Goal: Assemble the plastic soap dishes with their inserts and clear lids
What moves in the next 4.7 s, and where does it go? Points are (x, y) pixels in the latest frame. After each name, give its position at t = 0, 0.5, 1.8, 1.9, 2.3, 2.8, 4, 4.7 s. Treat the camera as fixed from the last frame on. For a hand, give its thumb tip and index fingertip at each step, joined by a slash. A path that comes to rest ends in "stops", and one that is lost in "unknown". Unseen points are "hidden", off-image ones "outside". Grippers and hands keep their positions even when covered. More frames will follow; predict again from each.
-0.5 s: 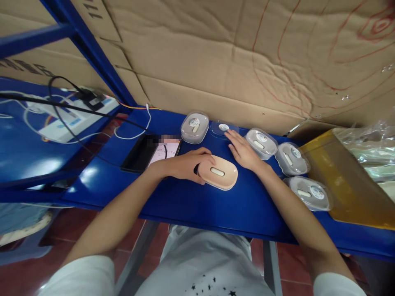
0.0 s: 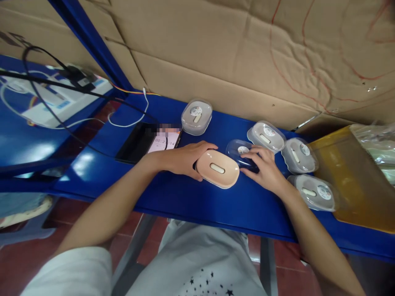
peach slotted soap dish insert: (218, 169) (225, 158) (233, 134) (233, 129) (232, 121) (236, 122) (235, 123) (239, 121)
cream soap dish base: (218, 173) (228, 166) (241, 145) (242, 140) (240, 131) (245, 132) (252, 133) (252, 133)
clear lid with sticker: (241, 153) (230, 158) (236, 133) (236, 128) (236, 120) (242, 121) (231, 155) (232, 151)
clear lid with sticker: (267, 135) (267, 135) (267, 135) (267, 135) (267, 135) (268, 135) (268, 156) (285, 164)
gray slotted soap dish insert: (265, 138) (265, 138) (265, 138) (265, 138) (265, 138) (265, 138) (265, 138) (269, 129)
clear lid with sticker: (314, 191) (314, 191) (310, 191) (310, 192) (329, 198) stops
gray slotted soap dish insert: (312, 193) (312, 193) (311, 194) (311, 195) (328, 201) stops
left hand: (201, 181)/(217, 150) (215, 175)/(219, 135) (225, 145)/(223, 130) (227, 139)/(224, 126) (226, 129)/(224, 115) (235, 130)/(235, 112) (231, 139)/(235, 128) (236, 127)/(237, 122)
right hand: (241, 168)/(239, 155) (237, 171)/(236, 149) (294, 185)/(301, 164) (299, 193)/(307, 175) (269, 164)/(273, 146) (264, 132)/(272, 122) (262, 143)/(264, 135) (262, 135)/(262, 132)

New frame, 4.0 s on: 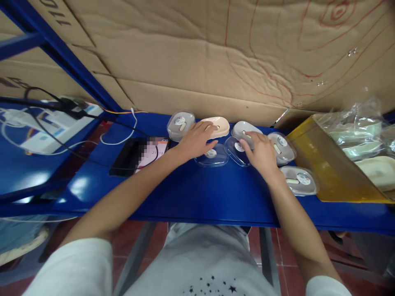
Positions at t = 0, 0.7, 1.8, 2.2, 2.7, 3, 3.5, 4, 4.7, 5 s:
peach slotted soap dish insert: (216, 127) (219, 125) (221, 171) (217, 172) (217, 172) (217, 172) (217, 172) (217, 172) (226, 167) (219, 168)
gray slotted soap dish insert: (246, 130) (247, 128) (252, 128) (250, 177) (258, 153) stops
clear lid with sticker: (181, 124) (181, 124) (181, 124) (184, 120) (191, 125) (212, 125) (213, 133) (198, 131) (190, 132) (190, 132)
gray slotted soap dish insert: (181, 127) (181, 127) (181, 127) (185, 124) (192, 129) (212, 131) (226, 142) (228, 142) (226, 137) (226, 137)
cream soap dish base: hidden hidden hidden hidden (191, 140) (189, 141) (183, 142) stops
clear lid with sticker: (298, 179) (298, 179) (298, 179) (298, 179) (298, 179) (298, 179) (298, 179) (298, 179) (290, 186) (263, 200)
gray slotted soap dish insert: (296, 182) (296, 182) (296, 182) (296, 182) (296, 182) (296, 182) (296, 182) (296, 182) (290, 188) (261, 202)
left hand: (215, 141)/(217, 131) (218, 130)/(219, 126) (218, 188)/(225, 179) (199, 135)/(195, 117) (198, 129)/(191, 114) (216, 136)/(210, 117) (218, 139)/(216, 121) (208, 138)/(202, 124) (228, 182)/(236, 168) (241, 210)/(251, 190)
right hand: (241, 141)/(244, 134) (243, 135)/(244, 132) (249, 139)/(247, 133) (246, 192)/(245, 178) (233, 180)/(232, 159) (219, 159)/(229, 131) (224, 154)/(217, 141) (229, 153)/(223, 145) (286, 202)/(295, 180) (260, 216)/(263, 194)

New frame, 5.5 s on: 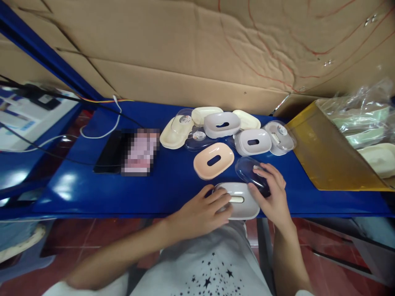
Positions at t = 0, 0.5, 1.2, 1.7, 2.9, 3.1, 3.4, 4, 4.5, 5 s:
gray slotted soap dish insert: (237, 200) (241, 186) (224, 118) (218, 115) stops
cream soap dish base: (242, 216) (242, 216) (250, 154) (252, 143) (252, 143) (252, 143) (252, 143) (252, 143) (252, 143) (239, 143)
clear lid with sticker: (280, 136) (280, 136) (280, 136) (276, 128) (284, 125) (279, 127) (275, 132) (278, 129) (273, 123) (270, 119)
gray slotted soap dish insert: (278, 139) (278, 139) (278, 139) (278, 139) (278, 139) (269, 130) (271, 135) (272, 132) (263, 125) (261, 126)
left hand: (229, 221)/(229, 208) (236, 206)/(235, 197) (214, 130)/(219, 122) (223, 173)/(232, 161) (223, 177)/(231, 172) (221, 176)/(229, 172) (220, 174)/(229, 174) (220, 175)/(227, 173) (219, 173)/(229, 169) (218, 172)/(228, 165)
right hand: (250, 184)/(253, 172) (255, 212)/(266, 190) (249, 175)/(244, 167) (271, 136)/(275, 126) (291, 132)/(282, 129) (276, 140)/(271, 135) (269, 146)/(270, 139) (274, 140)/(274, 137) (268, 138)/(266, 130) (241, 156)/(241, 137)

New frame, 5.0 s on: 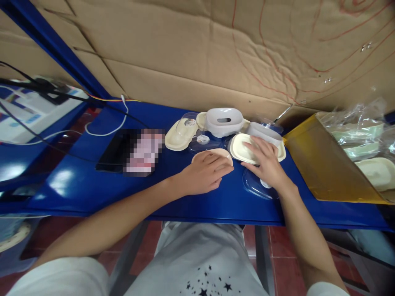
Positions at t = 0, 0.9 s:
peach slotted soap dish insert: (214, 158) (221, 165)
cream soap dish base: (246, 149) (268, 138)
left hand: (220, 177)/(231, 170) (221, 180)/(233, 179)
right hand: (243, 162)/(244, 143) (270, 147)/(264, 140)

